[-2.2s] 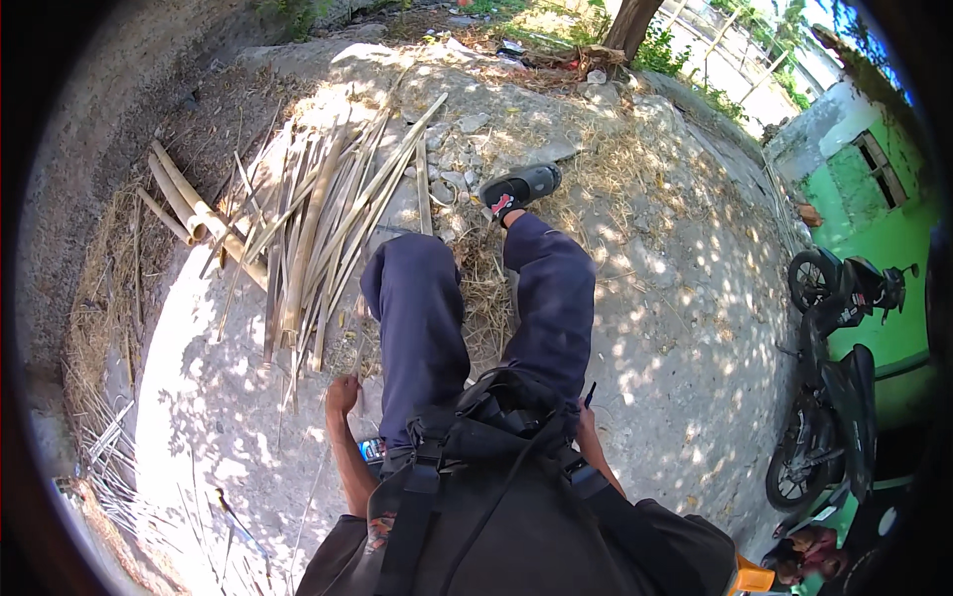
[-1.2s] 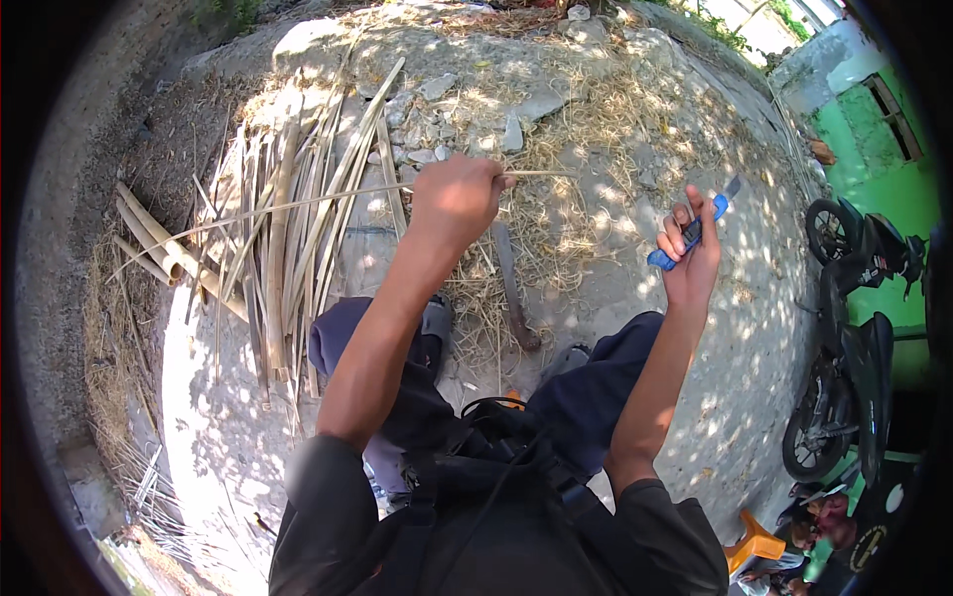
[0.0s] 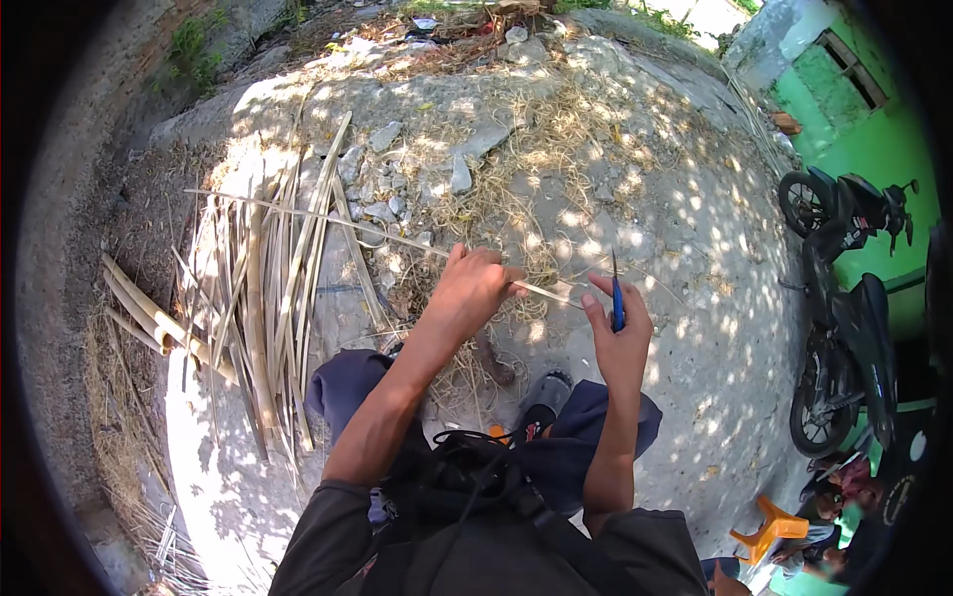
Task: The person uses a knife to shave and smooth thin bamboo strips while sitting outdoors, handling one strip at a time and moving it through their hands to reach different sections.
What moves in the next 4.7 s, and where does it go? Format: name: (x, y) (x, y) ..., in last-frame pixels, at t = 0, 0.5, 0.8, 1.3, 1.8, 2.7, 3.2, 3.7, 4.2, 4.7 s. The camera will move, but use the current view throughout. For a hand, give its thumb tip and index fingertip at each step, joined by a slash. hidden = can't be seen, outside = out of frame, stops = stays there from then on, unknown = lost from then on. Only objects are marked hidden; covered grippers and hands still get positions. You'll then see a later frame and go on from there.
blue utility knife: (618, 302) (644, 231) (596, 256) (569, 254) (625, 199) (685, 220) (643, 213) (583, 209) (536, 221) (606, 198)
thin bamboo strip: (410, 243) (413, 87) (430, 60) (398, 117) (350, 158) (420, 225) (454, 236) (463, 236) (469, 237) (460, 249)
left hand: (517, 291)/(518, 280) (514, 182)/(527, 139) (436, 153)/(433, 137) (454, 168)/(457, 157) (467, 183)/(464, 177) (443, 227)/(439, 222) (474, 236)/(478, 232) (483, 226)/(482, 230) (485, 223)/(491, 221) (478, 239)/(482, 239)
right hand: (590, 297)/(595, 282) (607, 225)/(601, 221) (574, 242)/(556, 242) (542, 249)/(524, 249) (587, 196)/(579, 205) (663, 206)/(657, 199) (600, 195)/(605, 183) (572, 201)/(581, 190) (528, 220)/(540, 221) (599, 195)/(605, 208)

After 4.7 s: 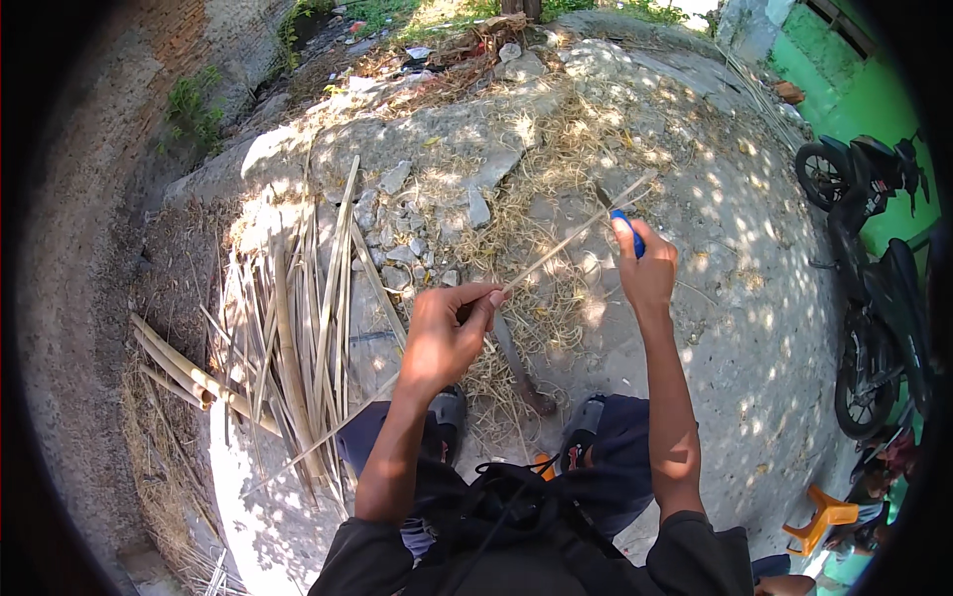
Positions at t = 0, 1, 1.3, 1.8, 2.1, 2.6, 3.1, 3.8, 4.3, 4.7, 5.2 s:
blue utility knife: (624, 225) (641, 236) (678, 233) (628, 222) (540, 266) (536, 271) (569, 262) (533, 271) (546, 257) (542, 259) (603, 229)
thin bamboo strip: (479, 307) (470, 296) (458, 285) (453, 283) (470, 280) (481, 284) (502, 288) (487, 284) (481, 293) (476, 294) (468, 300)
left hand: (496, 295)/(501, 293) (498, 292)/(492, 277) (468, 296)/(455, 265) (473, 277)/(466, 275) (476, 272)/(476, 278) (491, 282)/(485, 269) (515, 291)/(501, 279) (497, 274)/(499, 278) (500, 278)/(495, 280) (496, 281)/(490, 285) (485, 288)/(477, 294)
right hand: (616, 224)/(624, 234) (601, 226)/(599, 223) (647, 216)/(643, 210) (616, 219)/(618, 214) (537, 264)/(543, 268) (528, 271)/(535, 271) (540, 264)/(540, 270) (527, 271)/(536, 271) (539, 259)/(553, 261) (537, 262)/(549, 266) (605, 227)/(608, 244)

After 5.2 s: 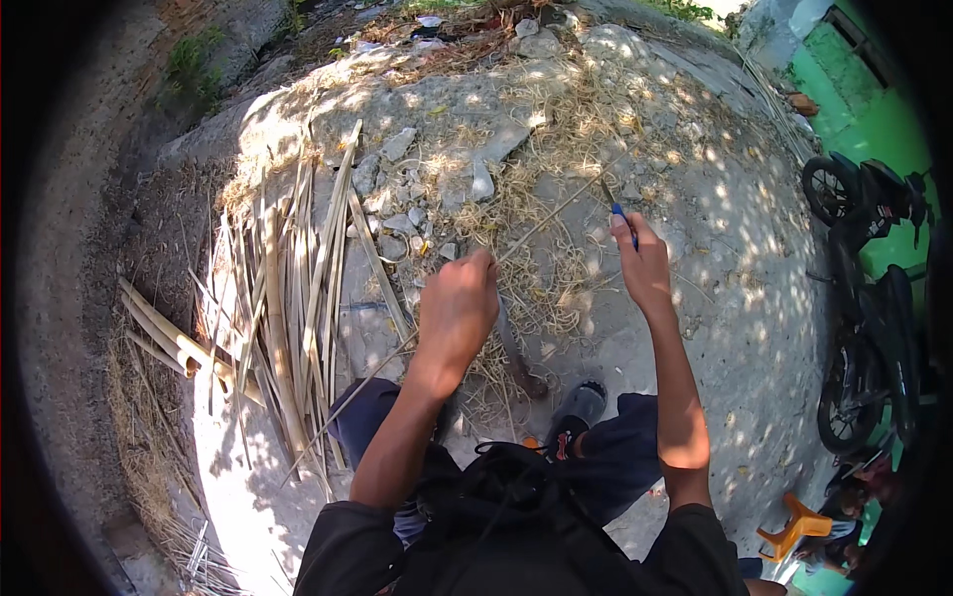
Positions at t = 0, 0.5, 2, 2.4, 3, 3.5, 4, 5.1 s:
blue utility knife: (619, 216) (578, 278) (566, 293) (565, 291) (582, 263) (639, 253) (635, 270) (568, 266)
thin bamboo strip: (476, 279) (518, 302) (513, 319) (512, 320) (504, 326) (460, 360) (432, 361) (498, 279)
left hand: (496, 267)/(486, 273) (542, 290)/(534, 290) (533, 311)/(525, 306) (532, 313)/(524, 308) (524, 321)/(519, 313) (497, 344)/(488, 347) (463, 358)/(450, 362) (500, 278)/(487, 272)
right hand: (623, 214)/(622, 232) (569, 284)/(581, 284) (558, 295)/(564, 298) (555, 293)/(562, 297) (578, 262)/(581, 265) (634, 250)/(637, 255) (632, 259)/(633, 275) (559, 269)/(562, 273)

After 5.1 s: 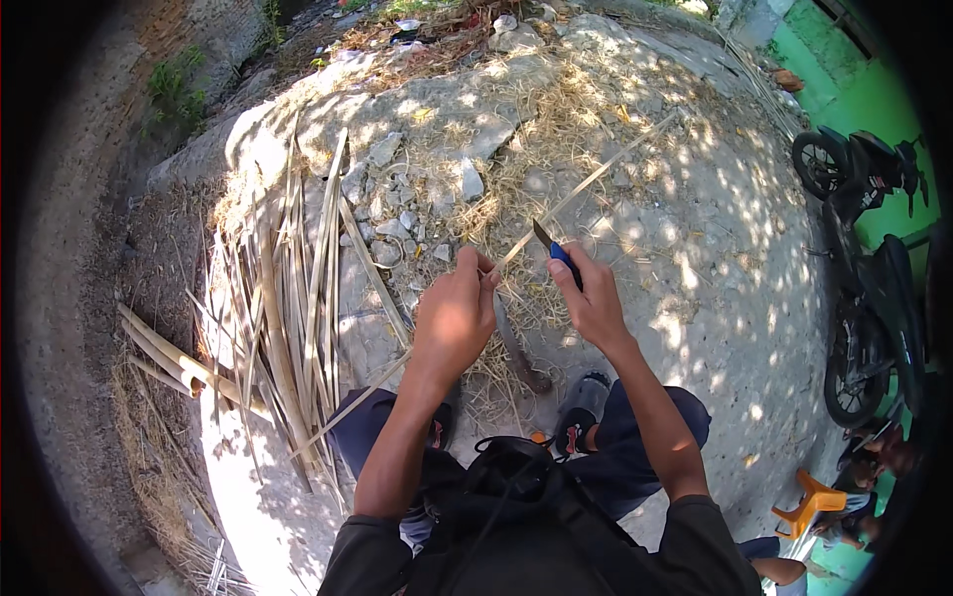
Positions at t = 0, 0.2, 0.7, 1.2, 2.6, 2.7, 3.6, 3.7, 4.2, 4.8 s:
blue utility knife: (561, 258) (556, 269) (546, 279) (546, 277) (548, 277) (547, 279) (553, 267) (576, 246) (604, 230) (684, 218)
thin bamboo strip: (491, 276) (500, 279) (503, 282) (504, 285) (505, 288) (505, 289) (506, 294) (507, 299) (489, 307) (440, 299)
left hand: (494, 275)/(481, 270) (501, 276)/(491, 272) (507, 276)/(497, 278) (510, 281)/(500, 282) (510, 283)/(501, 284) (511, 283)/(500, 285) (515, 284)/(504, 286) (516, 289)/(504, 292) (503, 296)/(491, 297) (447, 298)/(435, 298)
right hand: (552, 262)/(556, 266) (544, 277)/(552, 270) (532, 289)/(541, 277) (533, 286)/(541, 278) (539, 286)/(544, 275) (538, 287)/(544, 277) (544, 271)/(552, 269) (572, 247)/(576, 249) (598, 228)/(600, 232) (682, 205)/(671, 220)

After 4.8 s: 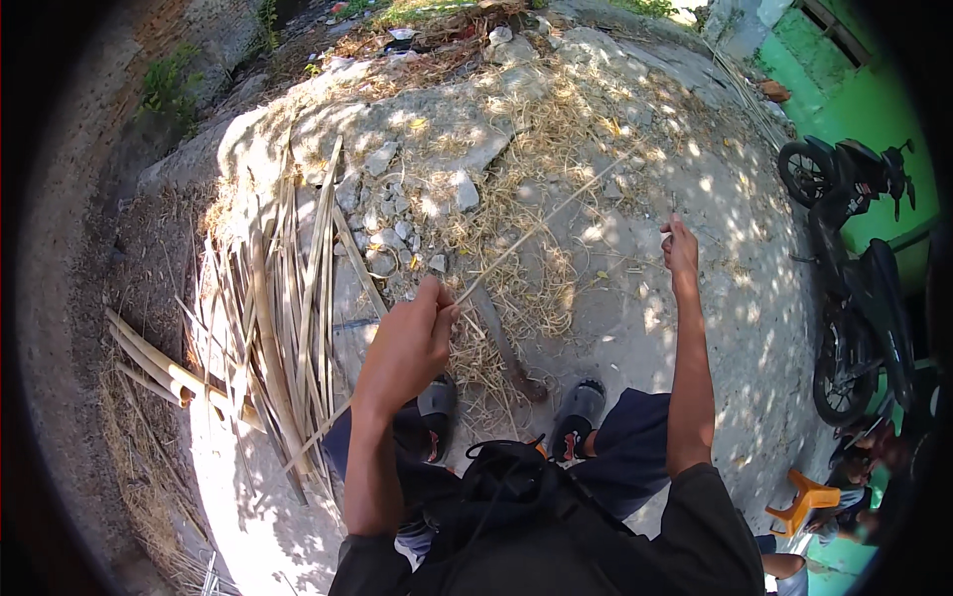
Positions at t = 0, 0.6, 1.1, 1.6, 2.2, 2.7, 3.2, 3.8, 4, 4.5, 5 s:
blue utility knife: (673, 228) (586, 254) (606, 253) (607, 254) (568, 264) (560, 272) (554, 273) (609, 229) (564, 248) (551, 255) (525, 263)
thin bamboo strip: (447, 310) (501, 282) (528, 289) (526, 293) (529, 278) (522, 288) (514, 294) (489, 310) (483, 310) (476, 302) (479, 289)
left hand: (454, 308)/(441, 309) (504, 282)/(491, 280) (533, 289)/(520, 288) (529, 293)/(517, 299) (533, 277)/(523, 280) (529, 285)/(515, 288) (520, 289)/(507, 295) (497, 301)/(484, 304) (500, 300)/(487, 300) (502, 291)/(492, 282) (492, 280)/(483, 282)
right hand: (672, 215)/(661, 230) (562, 249)/(551, 253) (569, 250)/(564, 245) (568, 263)/(565, 246) (563, 269)/(570, 268) (554, 276)/(563, 276) (559, 267)/(566, 272) (598, 220)/(599, 230) (554, 254)/(556, 233) (544, 264)/(546, 242) (522, 266)/(530, 263)

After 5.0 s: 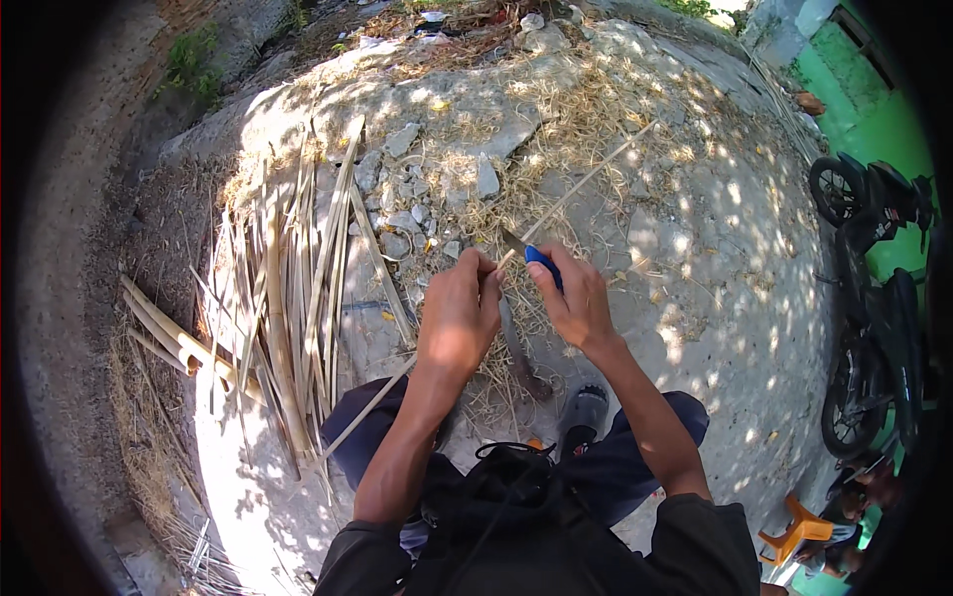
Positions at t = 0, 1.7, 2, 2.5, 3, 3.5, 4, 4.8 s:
blue utility knife: (536, 259) (602, 216) (627, 223) (646, 253) (597, 225) (614, 236) (620, 207) (637, 198)
thin bamboo strip: (484, 283) (475, 308) (454, 337) (426, 350) (430, 321) (455, 320) (434, 305) (459, 277)
left hand: (498, 275)/(489, 276) (495, 293)/(486, 296) (480, 320)/(472, 319) (450, 335)/(441, 335) (438, 317)/(434, 307) (498, 308)/(492, 301) (475, 298)/(475, 285) (510, 283)/(505, 270)
right hand: (532, 263)/(542, 260) (603, 216)/(607, 218) (622, 214)/(627, 223) (641, 241)/(644, 249) (583, 229)/(594, 219) (600, 252)/(610, 230) (602, 230)/(616, 205) (632, 219)/(627, 214)

